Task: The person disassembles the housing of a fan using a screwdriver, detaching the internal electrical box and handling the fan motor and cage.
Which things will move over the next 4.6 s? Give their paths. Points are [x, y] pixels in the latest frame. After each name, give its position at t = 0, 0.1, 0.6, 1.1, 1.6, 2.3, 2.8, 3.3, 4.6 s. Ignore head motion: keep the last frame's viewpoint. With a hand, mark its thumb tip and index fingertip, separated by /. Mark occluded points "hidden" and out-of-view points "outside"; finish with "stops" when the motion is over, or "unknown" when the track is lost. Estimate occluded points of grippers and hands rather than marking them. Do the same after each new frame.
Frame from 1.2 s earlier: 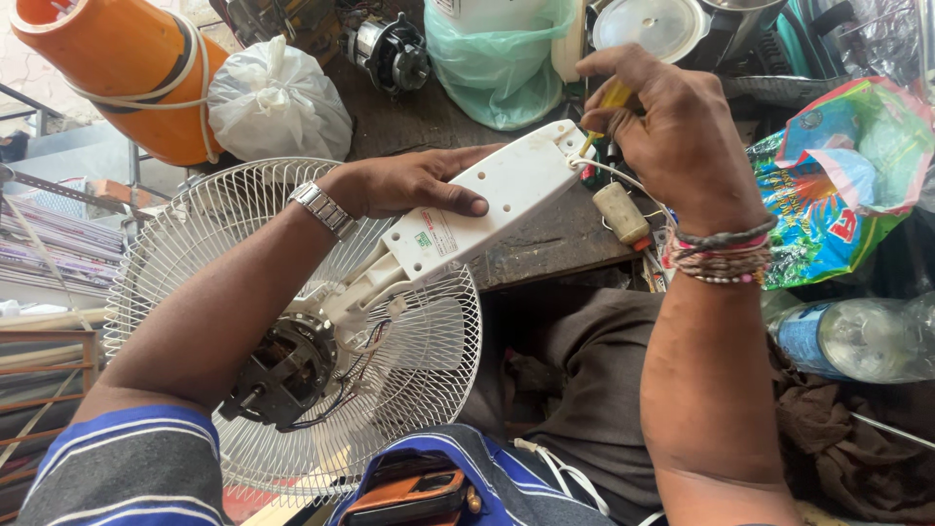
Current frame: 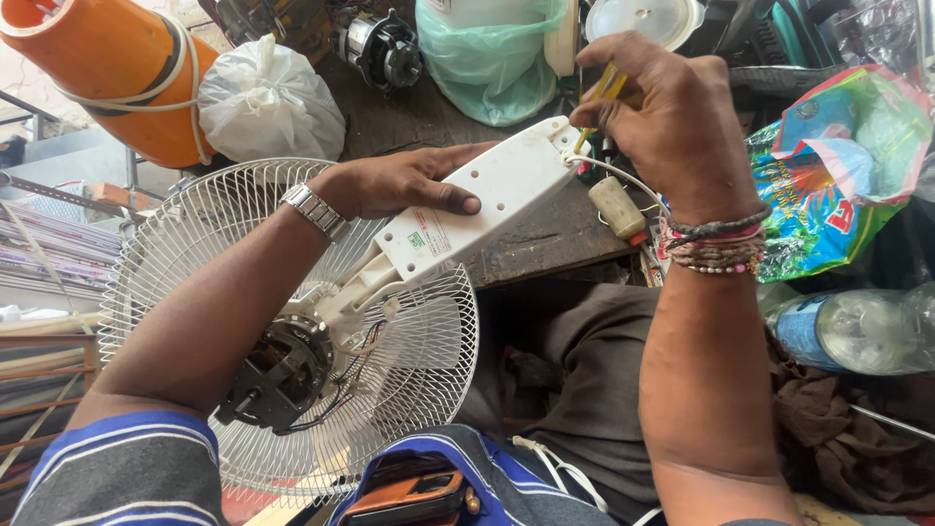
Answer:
right hand: [582, 103]/[581, 61] [589, 110]/[597, 66] [601, 109]/[587, 65] [588, 109]/[587, 65] [600, 102]/[579, 56] [575, 101]/[580, 62] stops

